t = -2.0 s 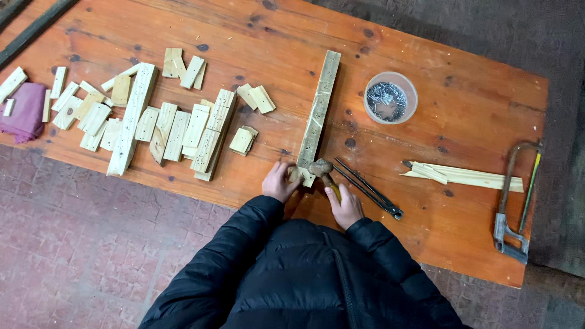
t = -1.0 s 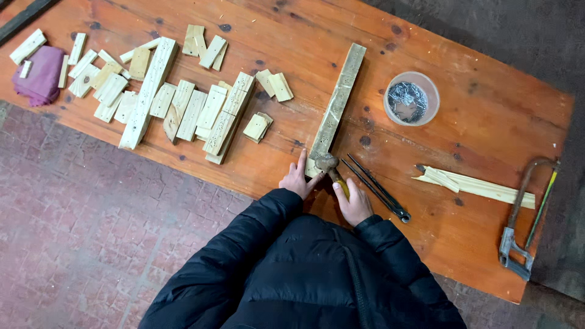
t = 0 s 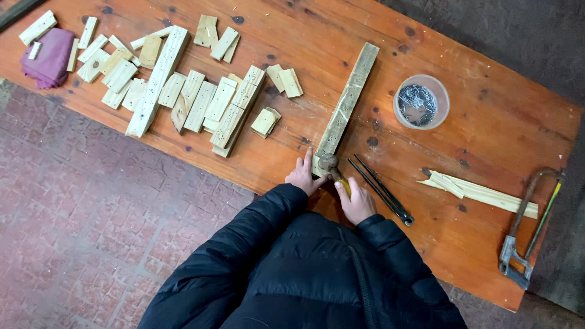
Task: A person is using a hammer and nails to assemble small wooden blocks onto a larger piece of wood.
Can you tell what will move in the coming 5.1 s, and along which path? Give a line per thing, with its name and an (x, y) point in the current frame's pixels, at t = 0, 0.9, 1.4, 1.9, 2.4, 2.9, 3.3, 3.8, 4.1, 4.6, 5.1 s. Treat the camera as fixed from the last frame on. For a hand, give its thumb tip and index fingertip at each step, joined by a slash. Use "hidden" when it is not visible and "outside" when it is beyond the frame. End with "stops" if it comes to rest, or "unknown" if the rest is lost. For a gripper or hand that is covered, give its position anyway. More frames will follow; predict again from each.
hammer with yellow handle: (339, 179) (337, 182) (339, 174) (383, 198) (440, 242) (440, 245) (437, 242) (436, 243) (436, 243) hidden hidden
small pale wooden block: (264, 122) (264, 122) (264, 122) (264, 122) (264, 122) (265, 121) (314, 133) (328, 152) (329, 154) (324, 152) (324, 152)
left hand: (330, 176)/(311, 147) (326, 176)/(311, 148) (323, 175)/(307, 146) (332, 182)/(313, 150) (287, 143)/(284, 130) (262, 136)/(255, 116) (307, 143)/(309, 121) (317, 151)/(328, 142) (321, 153)/(329, 142) (286, 160)/(281, 152) (283, 174)/(275, 169)
right hand: (337, 185)/(346, 184) (335, 187)/(344, 188) (333, 181)/(341, 180) (376, 203)/(382, 204) (428, 240)/(442, 247) (434, 241)/(448, 248) (431, 239)/(445, 244) (431, 239)/(444, 244) (431, 238)/(444, 243) (459, 195)/(471, 193) (413, 111)/(416, 108)

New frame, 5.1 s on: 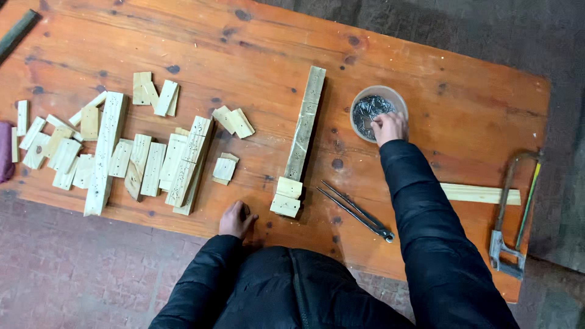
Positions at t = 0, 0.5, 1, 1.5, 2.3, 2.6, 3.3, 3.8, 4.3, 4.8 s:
small metal nail: hidden hidden (307, 164) (289, 184) (289, 181) (298, 185) (298, 186) (297, 187) (298, 187) hidden
left hand: (255, 216)/(245, 213) (257, 215)/(246, 212) (256, 210)/(248, 209) (285, 185)/(285, 182) (286, 188)/(285, 187) stops
right hand: (373, 123)/(376, 120) (372, 121)/(375, 120) (313, 164)/(311, 160) (291, 183)/(291, 180) (293, 185)/(293, 179) (298, 186)/(301, 177) (299, 186)/(300, 178) (299, 186)/(299, 179) (300, 186)/(301, 179) (435, 244)/(438, 240)

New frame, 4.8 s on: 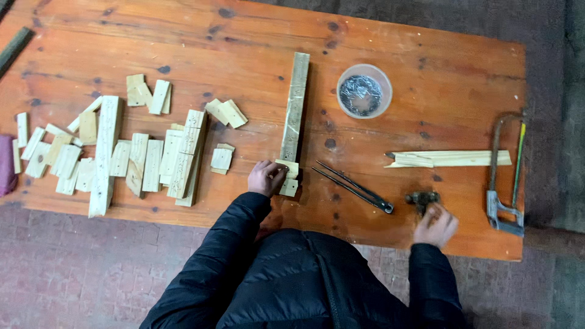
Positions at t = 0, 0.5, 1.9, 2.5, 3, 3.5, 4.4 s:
hammer with yellow handle: (423, 208) (427, 211) (303, 179) (314, 176) (310, 175) (311, 176) (299, 183)
left hand: (283, 171)/(284, 170) (284, 170)/(283, 170) (283, 172)/(279, 170) (292, 197)/(287, 175) (290, 196)/(289, 176) (294, 199)/(294, 172) (288, 191)/(292, 175)
right hand: (431, 208)/(433, 204) (419, 214)/(434, 220) (299, 184)/(310, 186) (313, 180)/(318, 186) (308, 179)/(315, 184) (309, 178)/(316, 183) (299, 185)/(306, 180)

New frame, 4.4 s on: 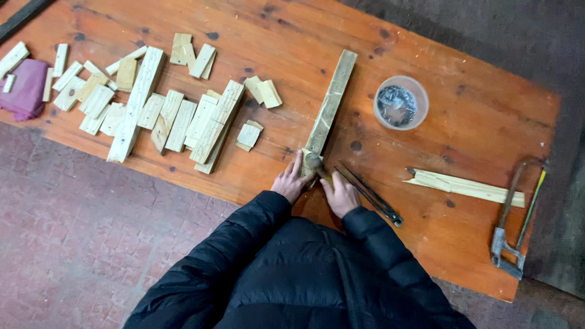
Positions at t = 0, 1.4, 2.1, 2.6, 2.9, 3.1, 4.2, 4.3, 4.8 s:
hammer with yellow handle: (324, 176) (409, 211) (444, 249) (444, 243) stops
small pale wooden block: (249, 135) (249, 135) (255, 131) (305, 132) (322, 139) (322, 139) (317, 146) stops
left hand: (309, 183)/(318, 168) (290, 147)/(293, 141) (258, 143)/(248, 126) (301, 143)/(306, 124) (317, 153)/(327, 136) (317, 146)/(325, 138) (289, 159)/(293, 150) (280, 163)/(285, 156) (285, 163)/(286, 160)
right hand: (325, 179)/(332, 176) (403, 211)/(407, 216) (437, 247)/(448, 257) (449, 247)/(456, 249) (451, 241)/(456, 242) (454, 240)/(458, 241) (398, 114)/(399, 111) stops

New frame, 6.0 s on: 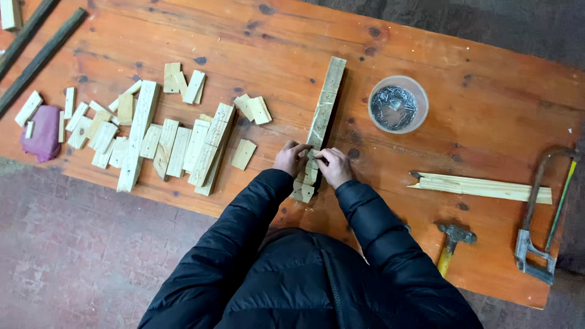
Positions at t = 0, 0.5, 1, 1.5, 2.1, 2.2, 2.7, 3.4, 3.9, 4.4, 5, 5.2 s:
hammer with yellow handle: (448, 252) (448, 252) (448, 252) (448, 252) (452, 255) (453, 254) (419, 222) (328, 175) (322, 176) (368, 192) (460, 263) (458, 260)
left hand: (306, 157)/(310, 148) (305, 154)/(310, 146) (305, 158)/(307, 151) (313, 160)/(312, 157) (313, 159)/(314, 151) (310, 155)/(312, 151) (306, 155)/(305, 145) (303, 158)/(304, 146) (304, 160)/(304, 147) (304, 158)/(306, 145) (281, 180)/(283, 170) (307, 208)/(292, 180)
right hand: (316, 159)/(315, 157) (315, 162)/(313, 162) (320, 159)/(316, 157) (416, 202)/(417, 199) (438, 253)/(458, 261) (443, 255)/(457, 261) (411, 221)/(420, 230) (327, 177)/(335, 179) (319, 183)/(333, 182) (364, 195)/(371, 197) (451, 259)/(459, 266) (451, 258)/(456, 265)

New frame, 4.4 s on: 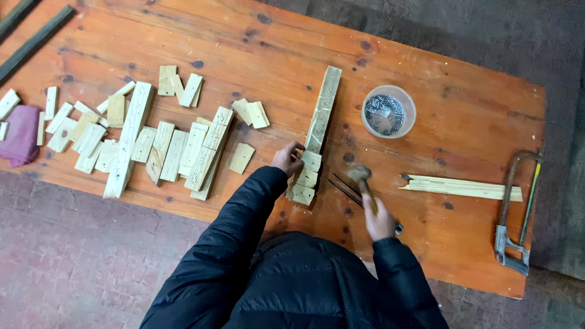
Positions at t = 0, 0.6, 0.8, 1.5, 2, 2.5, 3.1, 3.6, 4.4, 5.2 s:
hammer with yellow handle: (367, 192) (450, 258) (447, 256) (444, 252) stops
long weathered wooden beam: (317, 133) (317, 133) (317, 132) (295, 158) (276, 185) (271, 187) (327, 172) (307, 147) (304, 154) (304, 153)
small pale wooden block: (302, 195) (302, 195) (299, 192) (254, 208) (223, 230) (203, 212) (312, 103) (314, 82) (315, 89) (318, 89)
small pale wooden block: (307, 178) (307, 178) (303, 175) (265, 194) (237, 217) (224, 204) (316, 121) (313, 99) (313, 105) (314, 105)
small pale wooden block: (311, 161) (309, 160) (309, 159) (278, 182) (251, 207) (245, 197) (319, 138) (311, 115) (309, 121) (310, 120)
thin tan wooden block: (241, 158) (241, 158) (241, 158) (241, 158) (241, 158) (241, 158) (241, 158) (241, 158) (249, 152) (267, 151)
left hand: (301, 161)/(303, 149) (278, 183)/(281, 174) (305, 210)/(290, 183) (259, 226)/(241, 192) (225, 241)/(206, 213) (207, 239)/(182, 211) (244, 194)/(248, 183) (228, 202)/(232, 195) (253, 165)/(241, 145) (265, 166)/(252, 147)
right hand: (364, 195)/(368, 198) (441, 255)/(447, 262) (440, 255)/(444, 261) (361, 216)/(373, 200) (373, 188)/(379, 171) (290, 192)/(280, 173) (314, 184)/(337, 179) (293, 156)/(315, 156) (288, 183)/(309, 179) (342, 199)/(344, 196)

